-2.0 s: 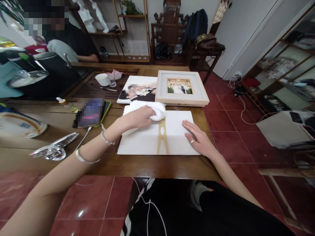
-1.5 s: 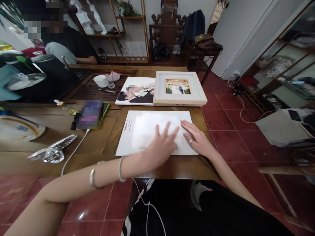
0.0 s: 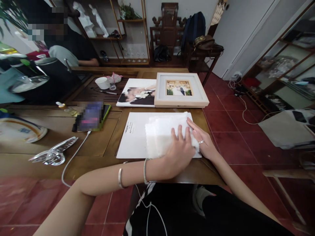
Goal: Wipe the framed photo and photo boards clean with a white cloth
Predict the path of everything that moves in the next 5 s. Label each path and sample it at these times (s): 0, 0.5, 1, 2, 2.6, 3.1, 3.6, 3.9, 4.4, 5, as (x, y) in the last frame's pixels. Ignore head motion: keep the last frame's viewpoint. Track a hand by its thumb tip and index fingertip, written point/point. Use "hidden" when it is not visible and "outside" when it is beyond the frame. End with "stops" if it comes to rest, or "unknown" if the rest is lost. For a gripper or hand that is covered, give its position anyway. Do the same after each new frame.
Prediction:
white cloth: (170, 136) (161, 127) (174, 117) (161, 144) (158, 151) (115, 122) (124, 129) (132, 155) (136, 124) (135, 125)
left hand: (190, 149)/(191, 141) (167, 135)/(168, 140) (185, 123)/(184, 126) (174, 163)/(175, 157) (167, 168)/(168, 168) (118, 141)/(121, 151) (138, 143)/(134, 149) (140, 178)/(137, 190) (150, 139)/(145, 142) (140, 142)/(142, 145)
right hand: (194, 131)/(188, 119) (186, 136)/(180, 126) stops

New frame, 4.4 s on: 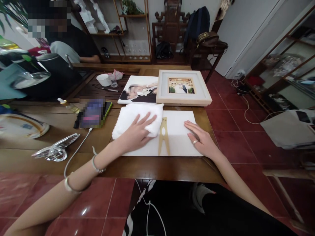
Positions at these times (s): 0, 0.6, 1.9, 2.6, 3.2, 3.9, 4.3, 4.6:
white cloth: (138, 121) (136, 122) (139, 115) (138, 129) (139, 135) (148, 114) (159, 120) (160, 154)
left hand: (152, 136)/(146, 140) (142, 139)/(143, 142) (147, 126)/(147, 126) (143, 144)/(143, 146) (144, 154)/(142, 156) (163, 110)/(153, 116) (169, 134)/(171, 133) (171, 178)/(172, 172)

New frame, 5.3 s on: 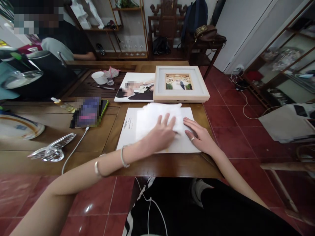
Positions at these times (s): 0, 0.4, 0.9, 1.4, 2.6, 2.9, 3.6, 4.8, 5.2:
white cloth: (159, 122) (163, 139) (171, 133) (157, 135) (161, 147) (160, 118) (160, 139) (150, 109) (133, 135)
left hand: (172, 134)/(172, 131) (176, 153)/(176, 147) (189, 145)/(189, 136) (167, 149)/(170, 150) (175, 161)/(176, 155) (170, 131)/(173, 129) (172, 157)/(175, 151) (156, 117)/(155, 118) (138, 149)/(141, 152)
right hand: (186, 130)/(180, 121) (187, 130)/(180, 121) (193, 125)/(186, 116) (186, 130)/(180, 121) stops

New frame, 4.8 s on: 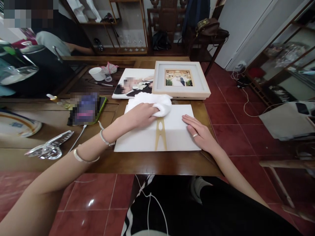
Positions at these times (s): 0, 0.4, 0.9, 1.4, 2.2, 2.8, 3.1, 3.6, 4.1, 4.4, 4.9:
white cloth: (149, 106) (132, 133) (137, 112) (130, 152) (130, 118) (126, 121) (127, 136) (135, 123) (131, 145) (128, 113) (131, 124)
left hand: (155, 114)/(155, 116) (137, 147)/(140, 150) (145, 126)/(149, 123) (136, 167)/(135, 172) (136, 134)/(136, 138) (131, 137)/(132, 142) (130, 156)/(128, 163) (142, 139)/(146, 139) (136, 163)/(137, 166) (134, 127)/(134, 129) (136, 136)/(134, 140)

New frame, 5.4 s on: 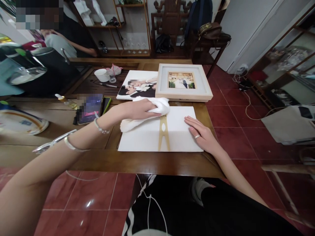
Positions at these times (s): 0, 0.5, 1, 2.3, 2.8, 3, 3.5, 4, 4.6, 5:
white cloth: (146, 111) (146, 111) (156, 134) (162, 126) (175, 137) (171, 152) (167, 114) (171, 109) (162, 122) (163, 123)
left hand: (161, 115)/(152, 117) (161, 116)/(154, 119) (166, 145)/(167, 144) (176, 139)/(177, 136) (195, 153)/(194, 146) (190, 172)/(188, 167) (175, 121)/(176, 125) (178, 119)/(180, 121) (172, 135)/(174, 133) (170, 134)/(174, 134)
right hand: (190, 128)/(183, 120) (190, 128)/(182, 120) (190, 128)/(183, 120) (190, 128)/(183, 119) (195, 125)/(190, 113) (192, 126)/(184, 118) stops

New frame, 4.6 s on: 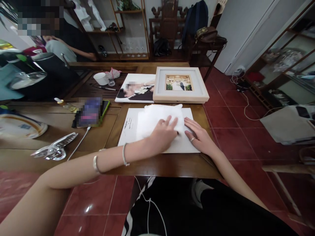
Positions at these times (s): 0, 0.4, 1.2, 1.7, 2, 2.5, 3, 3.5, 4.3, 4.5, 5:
white cloth: (160, 123) (160, 125) (149, 113) (141, 150) (145, 131) (136, 131) (130, 121) (129, 150) (133, 133) (127, 155) (124, 118)
left hand: (169, 137)/(172, 134) (168, 136)/(171, 135) (161, 118)/(160, 120) (152, 166)/(152, 166) (154, 147)/(158, 144) (144, 146)/(144, 148) (139, 135)/(142, 135) (134, 166)/(134, 172) (138, 148)/(137, 153) (130, 175)/(131, 180) (137, 115)/(130, 120)

